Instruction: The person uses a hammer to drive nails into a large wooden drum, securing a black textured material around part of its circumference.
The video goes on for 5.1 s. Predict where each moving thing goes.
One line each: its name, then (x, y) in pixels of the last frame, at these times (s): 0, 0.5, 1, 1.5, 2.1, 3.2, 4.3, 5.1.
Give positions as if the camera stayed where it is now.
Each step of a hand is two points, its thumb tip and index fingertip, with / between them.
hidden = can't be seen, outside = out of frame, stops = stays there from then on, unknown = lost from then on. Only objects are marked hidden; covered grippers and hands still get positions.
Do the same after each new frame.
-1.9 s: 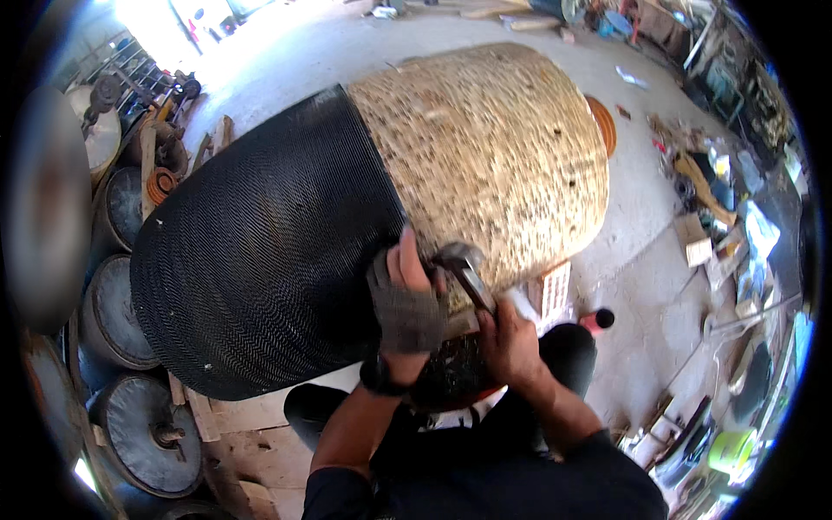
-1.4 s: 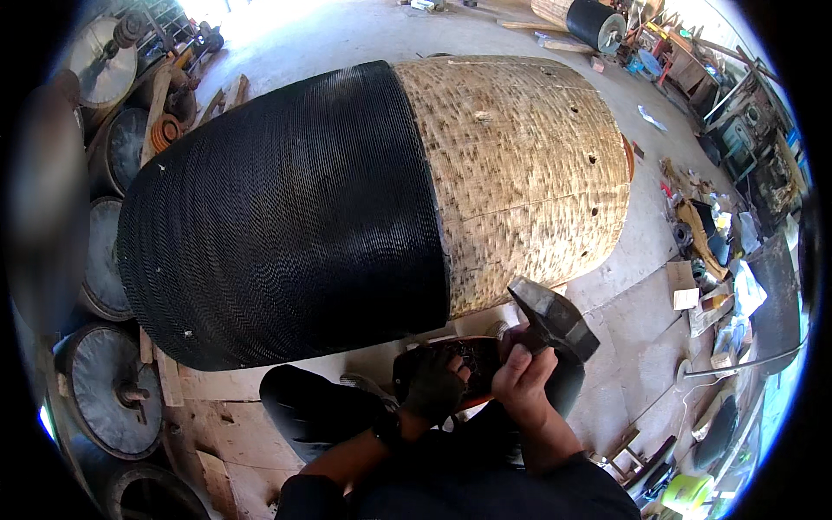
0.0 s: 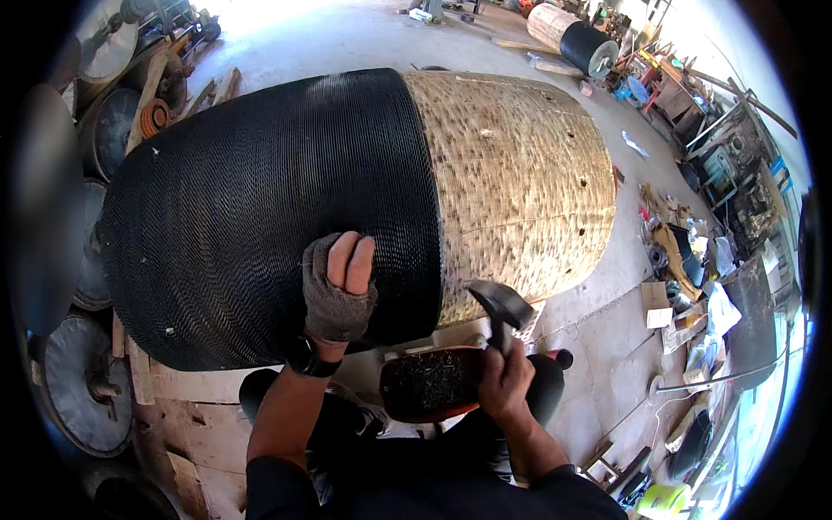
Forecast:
steel hammer with wooden handle: (501, 325) (483, 297) (484, 317) (479, 337) (483, 337) (513, 360) (546, 380) (487, 330)
large wooden drum half wrapped in black textured material: (380, 211) (382, 215) (384, 229) (389, 241) stops
left hand: (370, 264)/(380, 246) (364, 255)/(375, 231) (348, 230)/(360, 199) (442, 319)/(447, 293) (451, 314)/(446, 272) (460, 405)/(457, 398) (459, 407)/(458, 397) (380, 293)/(394, 279)
right hand: (499, 346)/(499, 336) (480, 331)/(490, 324) (479, 350)/(493, 346) (479, 368)/(487, 364) (478, 365)/(490, 363) (487, 367)/(497, 361) (494, 371)/(501, 365) (489, 357)/(492, 352)

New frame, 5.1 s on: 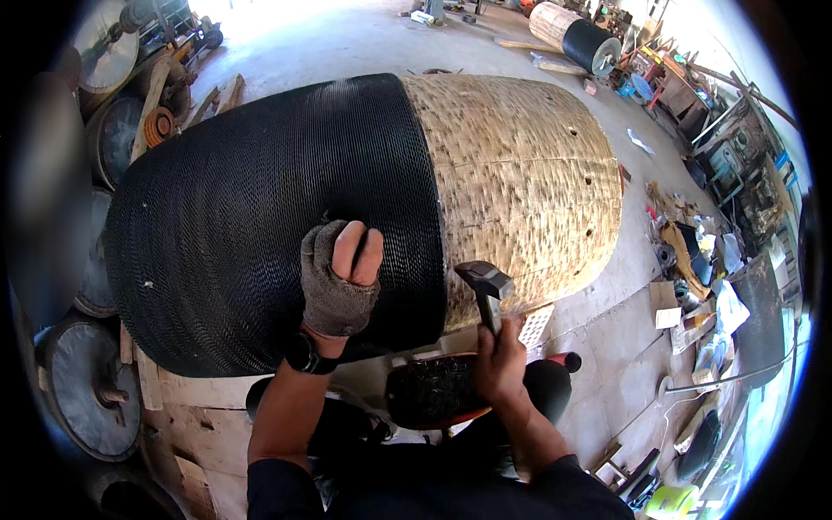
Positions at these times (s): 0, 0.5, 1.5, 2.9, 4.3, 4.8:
steel hammer with wooden handle: (487, 302) (489, 322) (479, 324) (512, 347) (533, 370) (490, 356)
large wooden drum half wrapped in black textured material: (386, 217) (386, 233) (393, 239) (393, 239) (398, 244) (397, 262)
left hand: (368, 252)/(380, 231) (355, 227)/(365, 211) (448, 306)/(450, 267) (472, 407)/(473, 397) (368, 276)/(375, 260) (387, 294)/(392, 273)
right hand: (489, 332)/(493, 327) (483, 352)/(494, 352) (479, 358)/(491, 350) (494, 368)/(495, 362) (497, 369)/(500, 360) (486, 383)/(498, 380)

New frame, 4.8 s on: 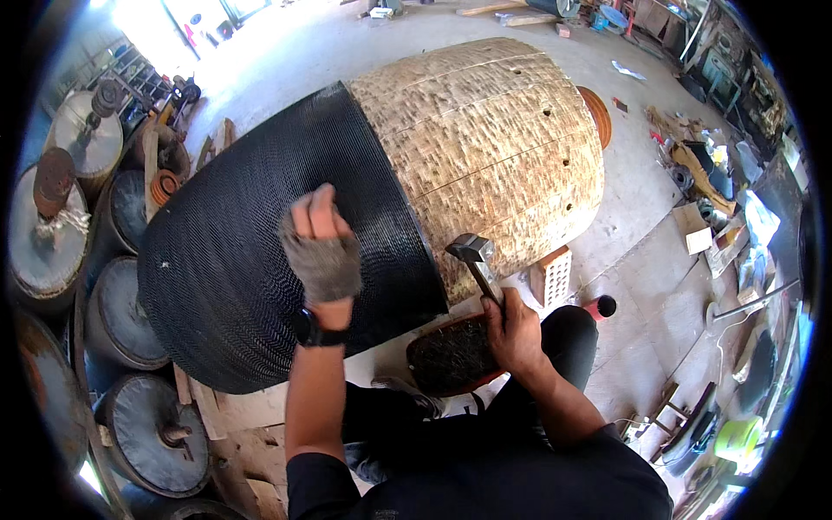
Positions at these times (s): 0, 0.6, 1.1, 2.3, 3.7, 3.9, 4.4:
steel hammer with wooden handle: (482, 273) (475, 267) (473, 261) (535, 282) (487, 264) (503, 270) (503, 294)
large wooden drum half wrapped in black textured material: (380, 211) (385, 212) (385, 212) (385, 212) (384, 213) (387, 214) (392, 225)
left hand: (343, 214)/(337, 189) (432, 256)/(417, 213) (442, 249)/(407, 205) (486, 358)/(482, 348) (356, 242)/(351, 223) (355, 239)/(355, 221) (340, 236)/(344, 210)
right hand: (486, 303)/(499, 299) (481, 302)/(494, 300) (483, 298)/(496, 293) (502, 298)/(503, 293) (493, 294)/(498, 292) (501, 304)/(505, 300) (492, 314)/(506, 306)

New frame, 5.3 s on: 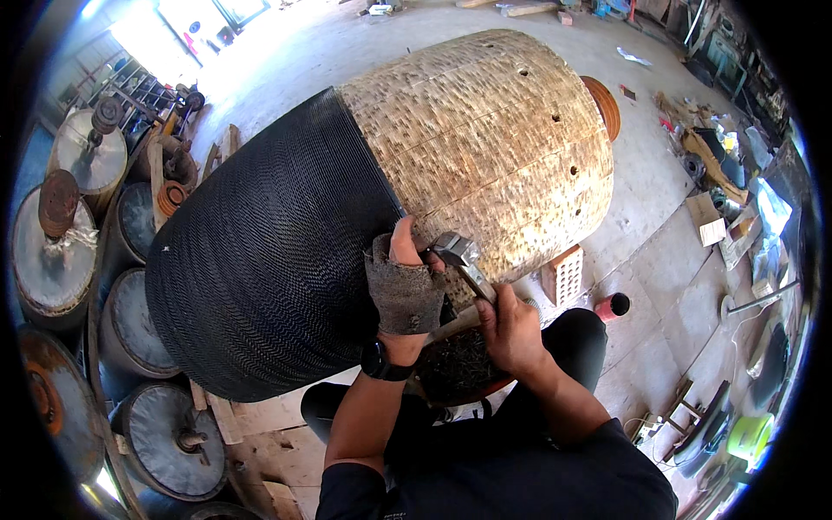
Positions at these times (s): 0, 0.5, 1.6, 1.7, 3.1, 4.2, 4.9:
steel hammer with wooden handle: (469, 273) (508, 282) (471, 267) (474, 264) (484, 262) (507, 257) (519, 323)
left hand: (434, 256)/(413, 214) (437, 278)/(409, 236) (475, 351)/(470, 344) (459, 336)/(454, 326) (360, 244)/(361, 221) (389, 285)/(388, 268) (455, 386)/(462, 370)
right hand: (480, 305)/(491, 299) (498, 308)/(503, 299) (486, 303)/(494, 297) (480, 299)/(489, 297) (491, 294)/(499, 295) (512, 292)/(528, 296) (524, 349)/(537, 346)

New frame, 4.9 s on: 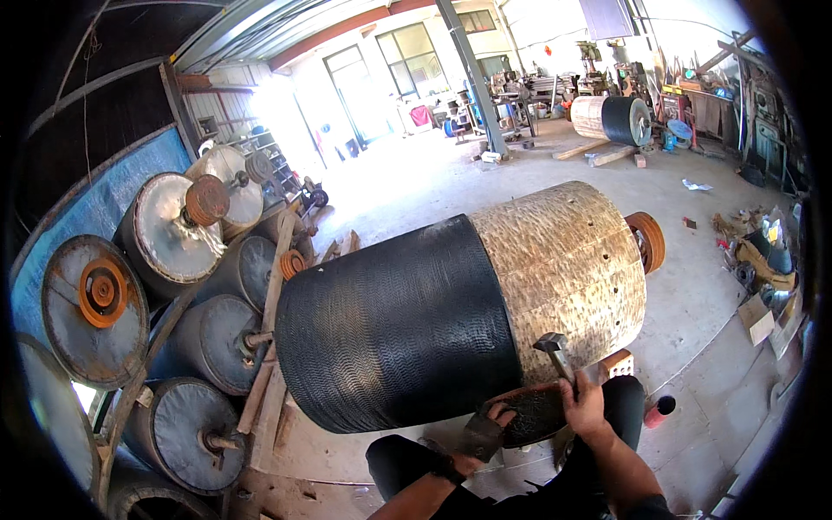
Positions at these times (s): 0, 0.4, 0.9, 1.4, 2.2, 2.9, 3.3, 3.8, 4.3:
steel hammer with wooden handle: (560, 361) (583, 312) (591, 316) (584, 319) stops
left hand: (503, 426)/(512, 411) (515, 412)/(522, 399) (531, 415)/(535, 404) (530, 422)/(536, 411) (532, 421)/(537, 409) (531, 419)/(535, 404) (534, 414)/(534, 392) (540, 420)/(525, 409) (530, 427)/(531, 413)
right hand: (562, 381)/(573, 385) (583, 336)/(584, 350) (591, 334)/(586, 350) (584, 341)/(582, 358) (576, 350)/(579, 362) stops

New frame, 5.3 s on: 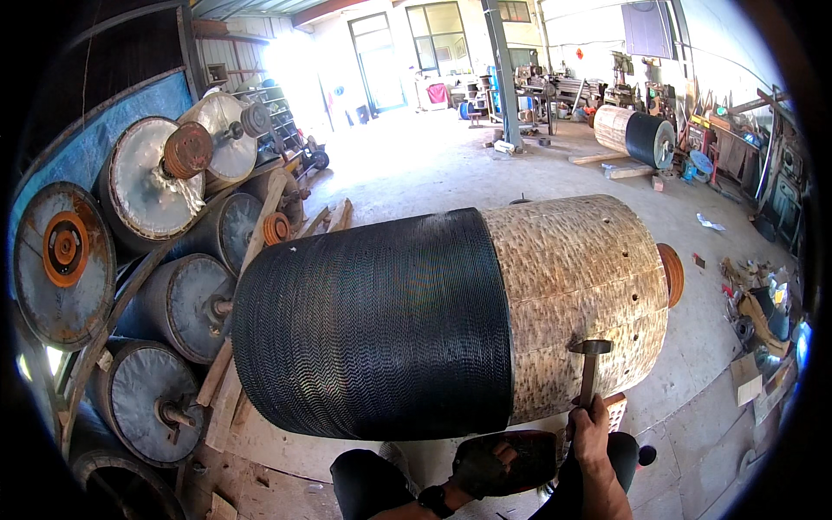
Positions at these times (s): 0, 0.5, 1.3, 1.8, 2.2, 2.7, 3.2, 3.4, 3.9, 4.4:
steel hammer with wooden handle: (589, 370) (590, 371) (590, 371) (590, 372) (591, 372) (593, 375) (592, 379) (593, 385) (563, 403) (545, 402)
large wooden drum half wrapped in black textured material: (464, 321) (464, 321) (464, 321) (464, 321) (464, 321) (464, 321) (479, 320) (481, 322) (494, 333) (494, 333)
left hand: (508, 468)/(513, 455) (510, 467)/(515, 452) (510, 467)/(514, 452) (512, 470)/(514, 461) (515, 459)/(510, 451) (505, 434)/(515, 413) (473, 332)/(487, 319) (471, 335)/(487, 319) (495, 370)/(503, 350) (505, 381)/(511, 351)
right hand: (578, 410)/(577, 406) (578, 413)/(578, 406) (579, 414)/(577, 405) (579, 414)/(577, 405) (579, 417)/(578, 409) (580, 417)/(581, 407) (575, 416)/(578, 411) (574, 418)/(577, 416) (552, 428)/(558, 425) (540, 429)/(550, 420)

